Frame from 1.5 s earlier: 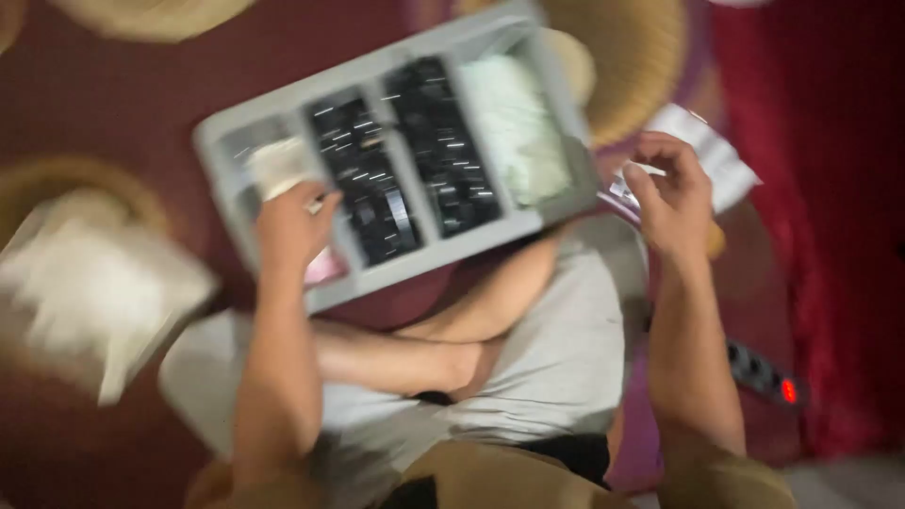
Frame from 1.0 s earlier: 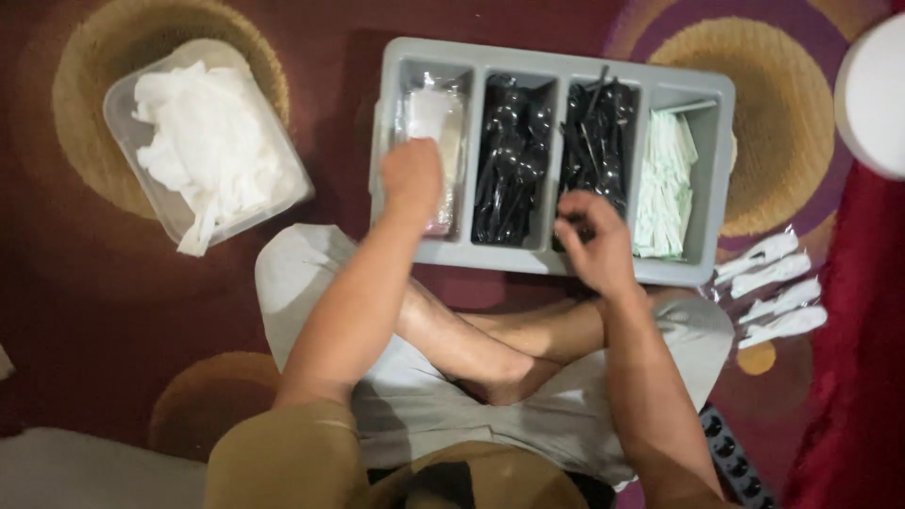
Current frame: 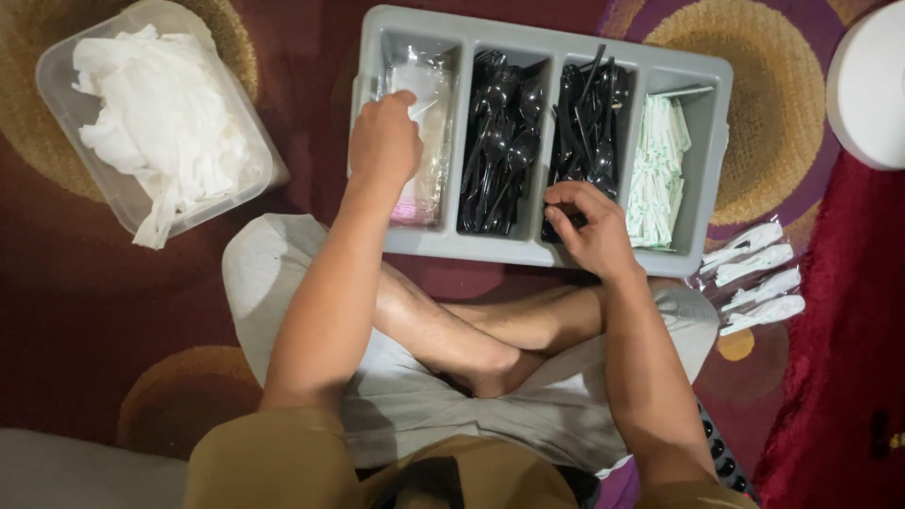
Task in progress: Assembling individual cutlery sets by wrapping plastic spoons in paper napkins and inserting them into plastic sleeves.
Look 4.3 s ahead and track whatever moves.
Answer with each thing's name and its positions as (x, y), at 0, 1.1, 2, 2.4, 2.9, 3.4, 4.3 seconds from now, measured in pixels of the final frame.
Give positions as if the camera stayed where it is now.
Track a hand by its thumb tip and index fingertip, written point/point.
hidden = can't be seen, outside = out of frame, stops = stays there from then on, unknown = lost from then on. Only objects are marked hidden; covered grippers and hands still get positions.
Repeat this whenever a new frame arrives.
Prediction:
clear plastic sleeve: (419, 141) (513, 170) (512, 154) (499, 144) (497, 139) (491, 143) (408, 104)
left hand: (404, 126)/(412, 100) (520, 166)/(515, 154) (509, 144)/(503, 132) (498, 130)/(487, 118) (494, 125)/(485, 113) (491, 123)/(487, 115) (403, 153)/(415, 159)
right hand: (551, 208)/(547, 200) (666, 184)/(676, 172) (652, 177)/(665, 161) (658, 149)/(659, 137) (582, 176)/(601, 155) (621, 161)/(624, 153) (639, 162)/(644, 154)

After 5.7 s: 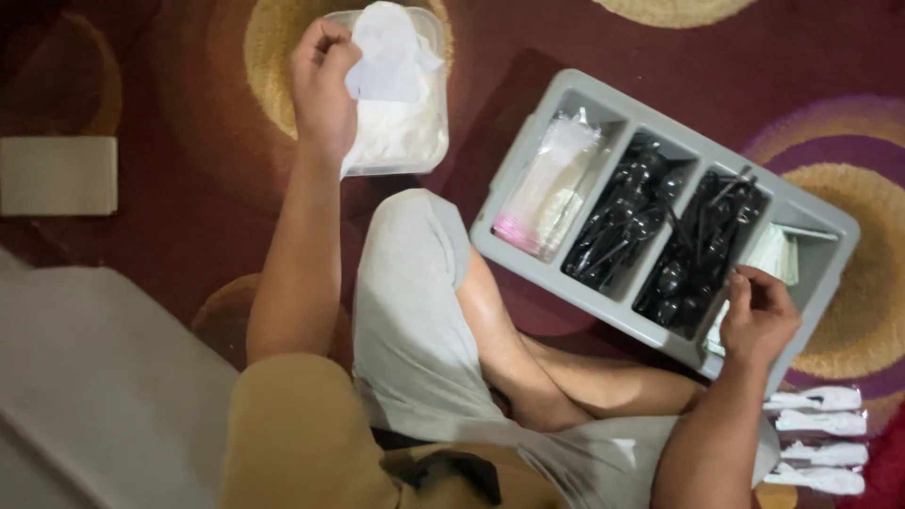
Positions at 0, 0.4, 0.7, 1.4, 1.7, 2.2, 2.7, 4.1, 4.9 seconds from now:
white paper napkin: (385, 59) (645, 271) (645, 264) (662, 247) (663, 241) (665, 242) (677, 251) (793, 278) (739, 267)
left hand: (356, 54)/(345, 59) (642, 251)/(649, 241) (635, 229)/(648, 231) (657, 233)/(654, 234) (652, 217)/(648, 223) (659, 226)/(652, 229) (657, 221)/(652, 227) (630, 235)/(602, 226) (667, 252)/(672, 254)
right hand: (744, 275)/(741, 271) (711, 339)/(701, 239) (652, 276)/(677, 253) (730, 280)/(787, 267) (658, 293)/(652, 285) (694, 285)/(678, 228) (740, 274)/(753, 245) (858, 325)/(865, 281) (776, 306)/(788, 256)

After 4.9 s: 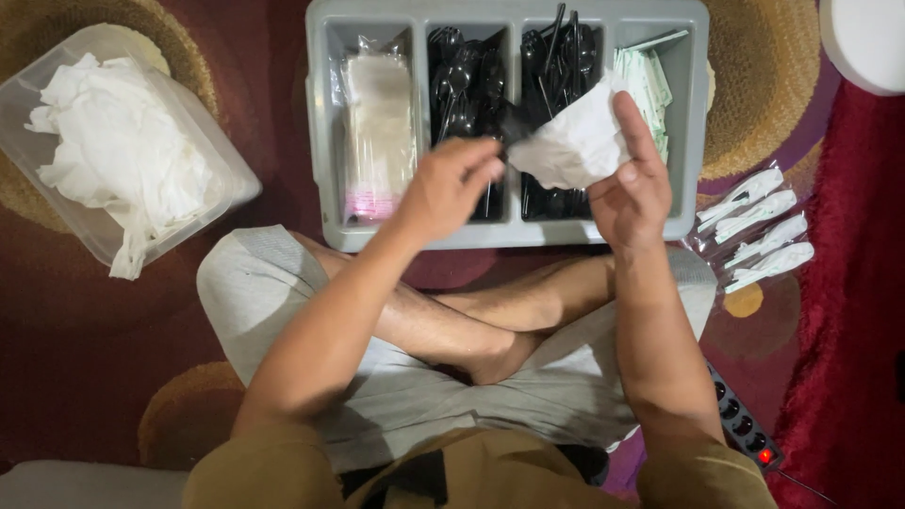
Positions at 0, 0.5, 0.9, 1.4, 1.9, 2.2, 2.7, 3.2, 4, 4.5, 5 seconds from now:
white paper napkin: (577, 141) (557, 145) (551, 158) (550, 158) (539, 168) (522, 144) (517, 136) (522, 139) (502, 162) (500, 166) (487, 173)
black plastic fork: (506, 141) (537, 195) (540, 203) (529, 188) (516, 197) (501, 196) (498, 185) (502, 178) (495, 200) stops
left hand: (498, 167)/(506, 165) (533, 213)/(519, 193) (533, 212)/(512, 208) (524, 215)/(515, 197) (515, 209)/(511, 198) (512, 187)/(505, 165) (507, 170)/(496, 158) (517, 180)/(495, 161) (484, 147)/(486, 137) (486, 153)/(479, 126) (477, 153)/(460, 120)
right hand: (622, 169)/(621, 102) (556, 166)/(594, 117) (556, 173)/(593, 120) (549, 161)/(581, 108) (533, 189)/(536, 158) (520, 201)/(509, 173) (577, 214)/(554, 132) (549, 187)/(510, 150) (492, 210)/(485, 186) (491, 218)/(483, 194) (492, 206)/(493, 151)

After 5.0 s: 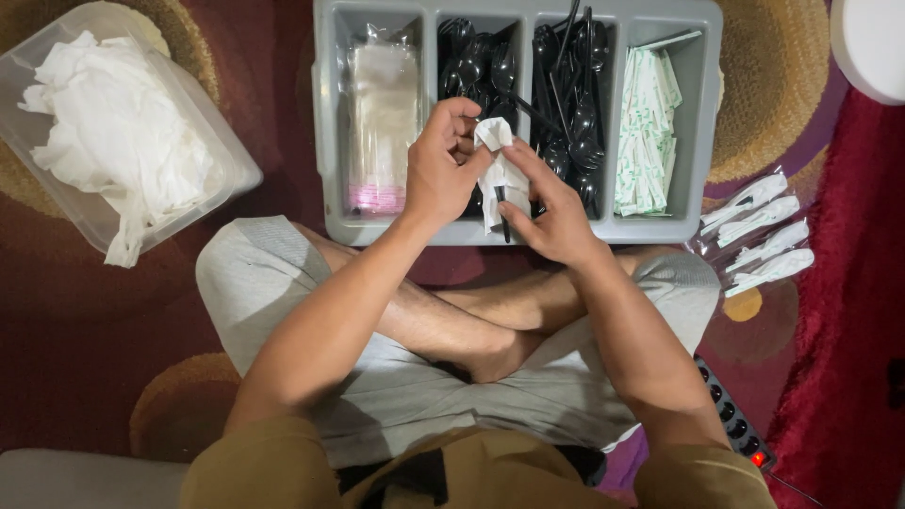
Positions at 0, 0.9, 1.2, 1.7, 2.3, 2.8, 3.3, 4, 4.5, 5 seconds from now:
white paper napkin: (499, 170) (494, 176) (500, 172) (521, 146) (536, 136) (542, 135) (552, 125) (554, 120) (564, 121) (622, 98)
black plastic fork: (502, 198) (496, 201) (499, 198) (510, 179) (522, 157) (526, 160) (517, 167) (504, 177) (509, 185) (552, 156)
left hand: (489, 149)/(474, 114) (492, 140)/(500, 128) (497, 142)/(498, 121) (525, 179)/(499, 160) (510, 180)/(512, 173) (522, 190)/(502, 176) (518, 179)/(522, 179) (507, 158)/(512, 170) (511, 176)/(512, 187) (475, 141)/(465, 145)
right hand: (502, 203)/(507, 147) (495, 205)/(495, 158) (493, 203)/(497, 156) (519, 182)/(522, 128) (528, 174)/(540, 120) (522, 168)/(548, 122) (524, 152)/(555, 115) (530, 153)/(571, 103) (529, 164)/(580, 101) (576, 136)/(650, 79)

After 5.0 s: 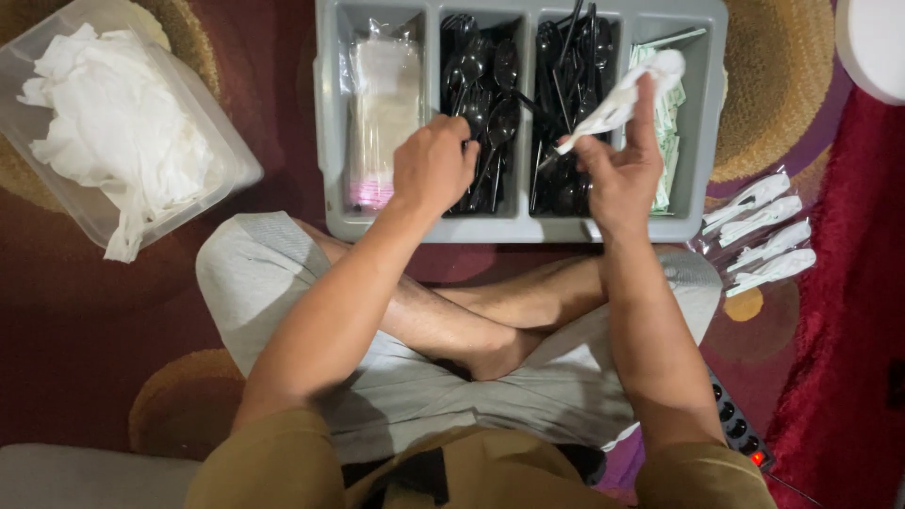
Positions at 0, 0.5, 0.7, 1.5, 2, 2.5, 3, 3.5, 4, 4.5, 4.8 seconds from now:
white paper napkin: (622, 99) (841, 119) (829, 117) (844, 112) (649, 112) (548, 130) (553, 130) (552, 134) (578, 122) (607, 110) (605, 112)
black plastic fork: (552, 157) (735, 138) (725, 139) (746, 138) (591, 174) hidden hidden hidden (529, 199) (552, 189) (550, 192)
paper-wrapped toothpick: hidden hidden hidden hidden (531, 154) (532, 165) (528, 177) (525, 187) (543, 171) (570, 163) (569, 165)
left hand: (474, 141)/(464, 145) (494, 138)/(493, 133) (606, 170)/(608, 165) (628, 151)/(627, 165) (516, 181)/(516, 171) (523, 180)/(537, 167) (522, 190)/(529, 173) (517, 186)/(523, 177) (491, 151)/(485, 144) (388, 133)/(380, 129) (375, 126)/(374, 115)
right hand: (576, 137)/(651, 80) (781, 132)/(882, 110) (760, 133)/(865, 108) (793, 123)/(873, 104) (616, 155)/(670, 90) (528, 188)/(549, 118) (542, 181)/(559, 116) (543, 161)/(563, 112) (563, 151)/(596, 104) (594, 143)/(631, 94) (594, 144)/(628, 95)

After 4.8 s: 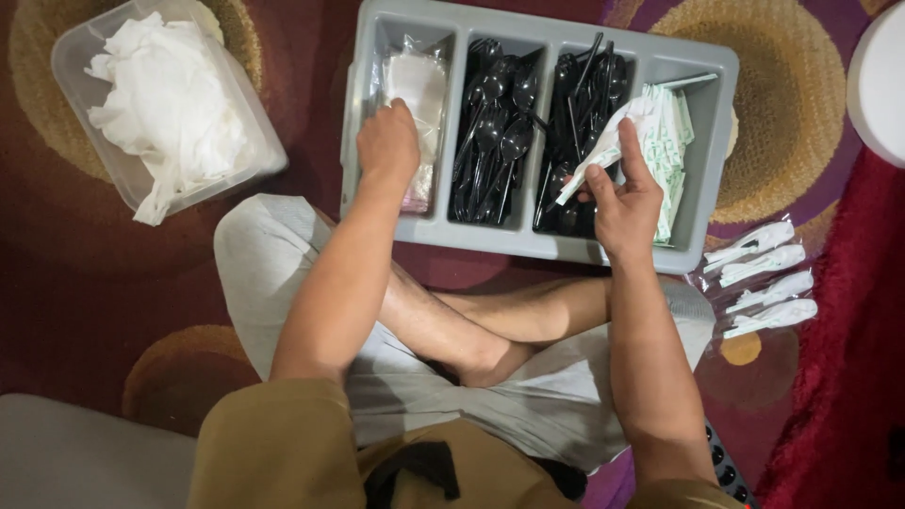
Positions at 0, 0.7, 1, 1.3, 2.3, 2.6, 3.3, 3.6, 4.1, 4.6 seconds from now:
white paper napkin: (612, 137) (578, 157) (557, 165) (574, 155) (515, 193) (521, 191) (532, 184) (533, 175) (523, 150) (512, 132)
black plastic fork: (554, 206) (526, 227) (510, 237) hidden hidden hidden (524, 247) (525, 247) (525, 226) hidden
clear plastic sleeve: (412, 120) (503, 122) (510, 156) (518, 163) (497, 111) (503, 118) (522, 147) (520, 131) (509, 102) (499, 88)
paper-wrapped toothpick: (574, 182) (544, 205) (527, 212) (540, 198) (515, 239) (520, 235) (527, 224) (529, 222) (526, 197) (520, 176)
left hand: (400, 130)/(400, 121) (505, 160)/(495, 119) (526, 170)/(516, 144) (524, 188)/(522, 174) (515, 139)/(504, 126) (521, 157)/(513, 145) (527, 177)/(523, 161) (533, 190)/(522, 172) (527, 171)/(519, 151) (521, 149)/(505, 133)
right hand: (599, 166)/(634, 123) (558, 192)/(590, 140) (538, 202)/(565, 147) (561, 185)/(590, 140) (522, 228)/(517, 183) (527, 225)/(523, 182) (531, 217)/(544, 167) (531, 213)/(546, 169) (521, 214)/(539, 170) (523, 206)/(521, 203)

